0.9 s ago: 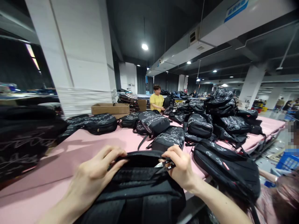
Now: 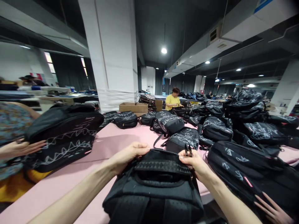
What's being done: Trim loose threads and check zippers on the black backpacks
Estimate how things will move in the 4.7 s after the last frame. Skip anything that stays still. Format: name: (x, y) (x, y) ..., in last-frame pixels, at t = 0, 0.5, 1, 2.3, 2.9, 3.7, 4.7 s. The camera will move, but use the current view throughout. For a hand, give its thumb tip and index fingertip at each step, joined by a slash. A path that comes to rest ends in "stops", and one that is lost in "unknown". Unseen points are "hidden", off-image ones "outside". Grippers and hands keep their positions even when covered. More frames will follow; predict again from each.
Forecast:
small black thread snips: (188, 151) (182, 146) (183, 148) hidden hidden hidden (191, 163)
left hand: (155, 149)/(145, 157) (153, 145)/(144, 152) (161, 147)/(161, 148) (167, 149)/(166, 155) (164, 149)/(164, 154) (163, 147)/(163, 153) (174, 158)/(175, 161)
right hand: (178, 158)/(181, 161) (174, 154)/(174, 156) (175, 158)/(174, 158) (182, 155)/(182, 155) (179, 155)/(178, 155) (174, 152)/(174, 154) (190, 163)/(188, 161)

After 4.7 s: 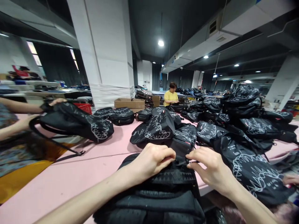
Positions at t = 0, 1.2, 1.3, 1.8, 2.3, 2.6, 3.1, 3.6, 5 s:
black backpack with white scribble print: (154, 193) (150, 201) (149, 202) (150, 203) (149, 202) (151, 200) (152, 199) (151, 198) (154, 195)
small black thread snips: (190, 162) (195, 192) (190, 197) (191, 183) (203, 154) (194, 174) hidden hidden (194, 159)
left hand: (172, 158)/(173, 161) (168, 165)/(171, 163) (166, 160)/(167, 164) (162, 160)/(165, 164) (163, 160)/(163, 165) (166, 159)/(163, 162) (167, 159)/(163, 161) (167, 159)/(163, 162) (171, 162)/(170, 167)
right hand: (189, 162)/(187, 161) (185, 185)/(181, 177) (185, 187)/(178, 180) (184, 172)/(175, 175) (191, 155)/(192, 164) (184, 176)/(184, 159) (186, 164)/(186, 164) (184, 163)/(186, 163) (184, 165)/(185, 156)

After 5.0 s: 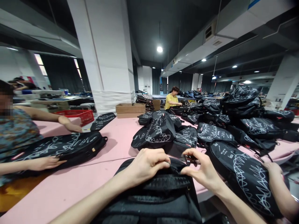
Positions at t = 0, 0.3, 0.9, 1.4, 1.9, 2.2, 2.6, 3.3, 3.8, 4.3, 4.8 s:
black backpack with white scribble print: (152, 196) (150, 197) (141, 182) (144, 184) (145, 196) outside outside outside outside outside outside
small black thread snips: (191, 160) (177, 168) (173, 179) (194, 176) (188, 186) (207, 207) (165, 188) (164, 203) (133, 203) (126, 201) (127, 200)
left hand: (168, 164)/(168, 168) (170, 157)/(167, 167) (154, 136)/(156, 137) (154, 158)/(155, 162) (108, 205)/(111, 211) outside/(122, 220) (132, 197)/(135, 196) (122, 223)/outside outside outside outside
right hand: (182, 166)/(183, 157) (172, 163)/(172, 166) (169, 171)/(165, 159) (181, 175)/(177, 175) (175, 182)/(184, 191) (183, 201)/(179, 196) (158, 192)/(162, 194) (158, 210)/(161, 214) (136, 203)/(135, 199) (126, 204)/(125, 199) (127, 201)/(127, 198)

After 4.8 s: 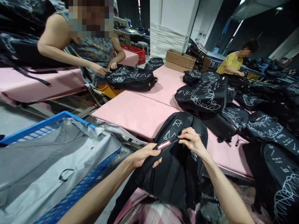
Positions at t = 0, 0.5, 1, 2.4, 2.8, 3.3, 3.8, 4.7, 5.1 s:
small black thread snips: (177, 140) (176, 140) (173, 147) (182, 141) (181, 142) (180, 142) (180, 143) (178, 146) (183, 146)
left hand: (162, 152)/(164, 154) (164, 152)/(163, 155) (171, 161)/(171, 155) (169, 163)/(172, 155) (168, 164)/(172, 156) (168, 164)/(172, 156) (169, 164)/(173, 156) (172, 166)/(174, 157) (175, 168)/(179, 156)
right hand: (178, 141)/(177, 139) (178, 143)/(177, 139) (172, 150)/(170, 147) (182, 143)/(181, 141) (180, 143)/(179, 141) (180, 143)/(179, 142) (179, 144)/(178, 142) (179, 147)/(178, 144) (181, 148)/(179, 144)

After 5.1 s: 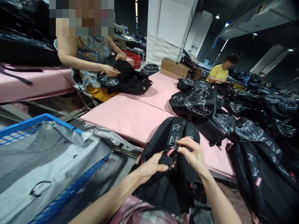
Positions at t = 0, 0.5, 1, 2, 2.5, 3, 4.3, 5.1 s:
black backpack with white scribble print: (169, 166) (165, 162) (166, 161) (169, 160) (157, 168) (168, 145) (168, 137) (168, 136)
small black thread snips: (178, 147) (179, 159) (180, 158) (211, 162) (190, 168) hidden (187, 123) (186, 122)
left hand: (170, 169)/(174, 158) (177, 165)/(180, 154) (177, 165)/(181, 153) (149, 166)/(148, 166) unknown
right hand: (176, 149)/(174, 146) (183, 164)/(181, 156) (184, 163)/(181, 156) (206, 164)/(206, 161) (187, 164)/(184, 165) unknown

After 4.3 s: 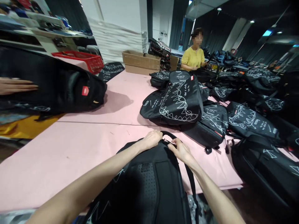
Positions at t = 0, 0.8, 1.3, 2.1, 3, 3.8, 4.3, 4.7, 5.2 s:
black backpack with white scribble print: (143, 184) (143, 181) (142, 181) (144, 183) (141, 198) outside outside outside outside
small black thread snips: (169, 142) (168, 140) (167, 139) (168, 142) (190, 153) (214, 189) (217, 192) (208, 186) (205, 189)
left hand: (156, 139)/(161, 140) (157, 139)/(159, 142) (161, 137)/(162, 139) (161, 137)/(162, 139) (161, 135)/(164, 130) (183, 145)/(174, 147) (161, 164)/(162, 147) (72, 201)/(75, 200) (93, 160)/(99, 162)
right hand: (170, 145)/(172, 142) (167, 141)/(168, 142) (169, 139)/(169, 140) (170, 144)/(171, 144) (183, 156)/(187, 147) (206, 199)/(201, 198) (206, 200)/(200, 197) (198, 194)/(194, 189) (195, 196)/(193, 189)

